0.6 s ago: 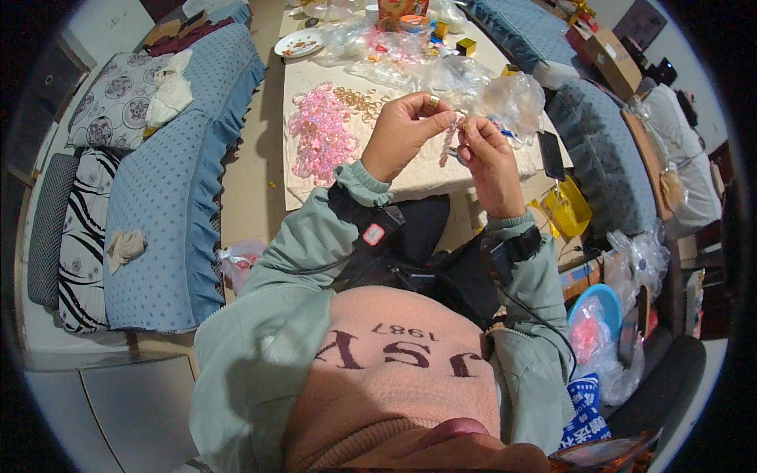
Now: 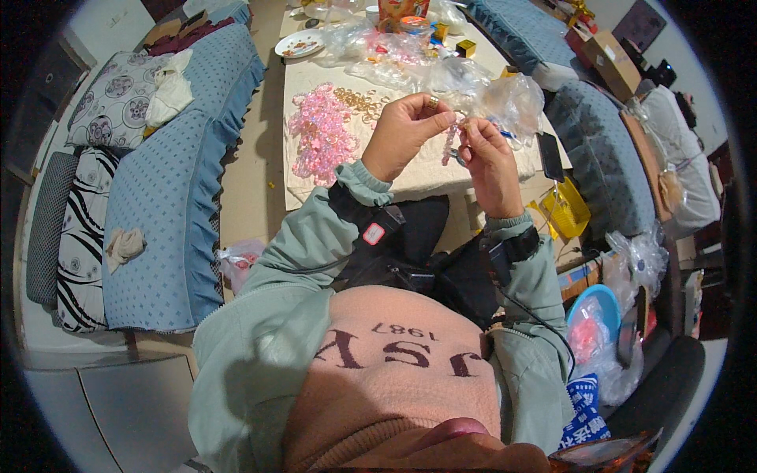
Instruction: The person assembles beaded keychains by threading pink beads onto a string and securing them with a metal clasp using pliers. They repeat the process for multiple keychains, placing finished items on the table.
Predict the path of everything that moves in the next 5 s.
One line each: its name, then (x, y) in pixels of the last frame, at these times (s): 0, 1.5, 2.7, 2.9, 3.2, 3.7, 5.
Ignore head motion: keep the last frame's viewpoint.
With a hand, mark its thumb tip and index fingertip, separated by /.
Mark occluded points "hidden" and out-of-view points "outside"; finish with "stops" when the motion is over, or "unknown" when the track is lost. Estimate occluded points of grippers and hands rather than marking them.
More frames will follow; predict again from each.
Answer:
pink beaded keychain strand: (450, 142) (455, 161) (414, 173) (407, 162) (405, 165) (404, 156) (420, 171)
small metal clasp: hidden hidden hidden hidden hidden (423, 137) (426, 157)
left hand: (451, 116)/(451, 115) (460, 139)/(462, 131) (414, 159)/(409, 157) (408, 155)/(404, 152) (405, 153)/(401, 150) (402, 147)/(398, 144) (419, 157)/(414, 154)
right hand: (474, 126)/(464, 125) (468, 137)/(459, 135) (447, 137)/(447, 133) (445, 131)/(445, 122) (443, 135)/(445, 129) (434, 135)/(426, 134) (432, 157)/(434, 153)

